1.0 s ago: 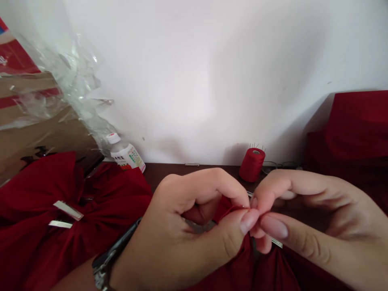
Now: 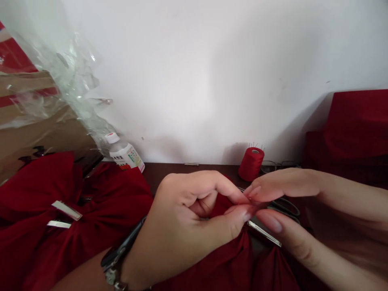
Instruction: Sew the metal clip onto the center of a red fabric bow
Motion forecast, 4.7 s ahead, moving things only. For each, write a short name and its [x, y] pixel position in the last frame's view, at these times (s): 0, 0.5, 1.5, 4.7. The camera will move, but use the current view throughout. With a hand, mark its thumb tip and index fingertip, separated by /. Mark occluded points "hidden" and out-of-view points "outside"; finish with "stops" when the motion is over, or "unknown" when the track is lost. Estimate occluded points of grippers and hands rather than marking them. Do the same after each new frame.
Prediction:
sewing needle with red thread: [250, 202] [251, 197] [222, 165] [183, 184]
left hand: [249, 209]/[247, 217] [243, 201]/[243, 212] [224, 166]/[219, 173] [185, 167]/[191, 164]
right hand: [258, 224]/[255, 206] [264, 206]/[257, 207] [232, 210]/[226, 213] unknown

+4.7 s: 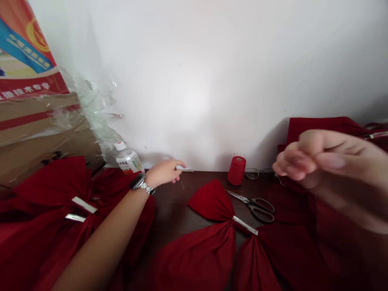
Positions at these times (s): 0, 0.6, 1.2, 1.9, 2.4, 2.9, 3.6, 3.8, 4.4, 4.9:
black-handled scissors: [253, 206] [253, 206] [253, 206] [253, 206] [253, 206] [253, 206] [253, 206] [253, 206] [234, 193] hidden
sewing needle with red thread: [182, 181] [230, 190] [231, 196] [233, 201] [238, 203] [237, 202] [231, 191] [229, 187] [205, 162] [182, 148]
left hand: [183, 171]/[188, 169] [230, 188]/[230, 193] [231, 197]/[230, 205] [231, 199]/[228, 210] [234, 203]/[234, 216] [234, 201]/[230, 214] [228, 192]/[223, 203] [224, 185]/[220, 197] [202, 163]/[200, 173] [179, 148]/[176, 161]
right hand: [299, 159]/[304, 173] [233, 199]/[241, 202] [234, 200]/[240, 205] [243, 193]/[237, 172] [241, 211]/[244, 211] [246, 202]/[243, 199] [241, 190]/[242, 194] [260, 200]/[260, 201] [240, 196]/[243, 197] [224, 187]/[228, 184]

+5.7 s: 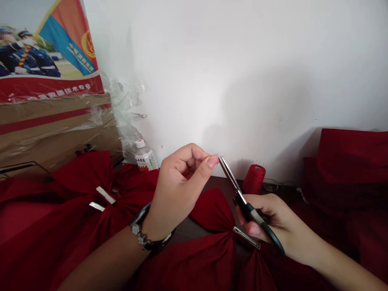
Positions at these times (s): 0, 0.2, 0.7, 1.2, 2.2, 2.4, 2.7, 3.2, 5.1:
black-handled scissors: [246, 207] [245, 206] [245, 206] [247, 207] [251, 206] [253, 205] [252, 203] [250, 202] [269, 210]
sewing needle with red thread: [218, 156] [218, 155] [218, 156] [221, 158] [222, 158] [228, 164] [232, 167] [229, 165] [257, 195]
left hand: [217, 156]/[211, 172] [217, 157]/[210, 172] [217, 156]/[211, 172] [220, 159]/[214, 173] [221, 157]/[215, 169] [230, 163]/[221, 176] [235, 167]/[227, 180] [231, 164]/[224, 178] [259, 195]/[248, 203]
right hand: [245, 232]/[254, 232] [240, 227]/[256, 229] [238, 223]/[256, 229] [239, 228]/[258, 230] [248, 227]/[259, 228] [251, 223]/[261, 225] [250, 218]/[262, 225] [247, 217]/[262, 231] unknown

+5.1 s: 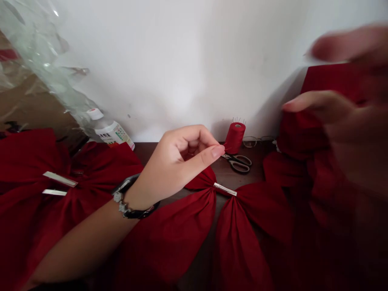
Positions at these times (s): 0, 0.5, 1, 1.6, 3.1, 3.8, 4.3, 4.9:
sewing needle with red thread: [224, 149] [226, 151] [232, 157] [234, 161] [229, 153] [227, 156] [226, 152] [223, 142]
left hand: [226, 148]/[215, 159] [228, 149]/[216, 161] [235, 155]/[222, 168] [236, 161]/[222, 174] [229, 155]/[222, 164] [227, 155]/[218, 168] [228, 154]/[217, 166] [222, 142]/[223, 156]

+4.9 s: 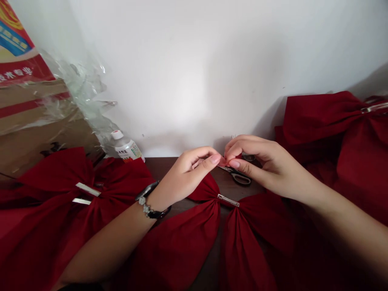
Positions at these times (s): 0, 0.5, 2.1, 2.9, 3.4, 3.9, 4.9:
sewing needle with red thread: [222, 158] [228, 160] [183, 152] [204, 165] [226, 175] [233, 180] [223, 167]
left hand: [221, 157]/[223, 168] [222, 172]/[231, 171] [180, 157]/[180, 161] [203, 169]/[196, 171] [222, 189]/[218, 192] [223, 194]/[226, 200] [221, 168]/[218, 169]
right hand: [229, 167]/[229, 169] [220, 163]/[221, 169] unknown

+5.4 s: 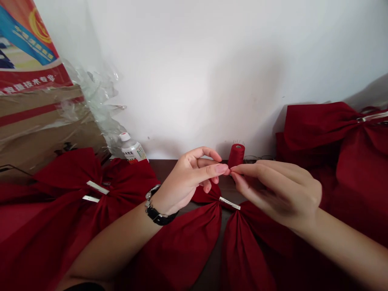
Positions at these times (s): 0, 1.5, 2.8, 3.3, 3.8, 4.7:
sewing needle with red thread: [230, 170] [225, 161] [227, 174] [232, 176] [230, 174] [232, 177]
left hand: [227, 167]/[219, 163] [220, 167]/[215, 155] [224, 175]/[210, 162] [226, 178]/[214, 162] [226, 173]/[213, 160] [228, 177]/[206, 165]
right hand: [237, 177]/[233, 177] [238, 178]/[227, 160] [242, 183]/[228, 176] [241, 180]/[239, 183] [240, 171]/[231, 164] [230, 180]/[236, 184]

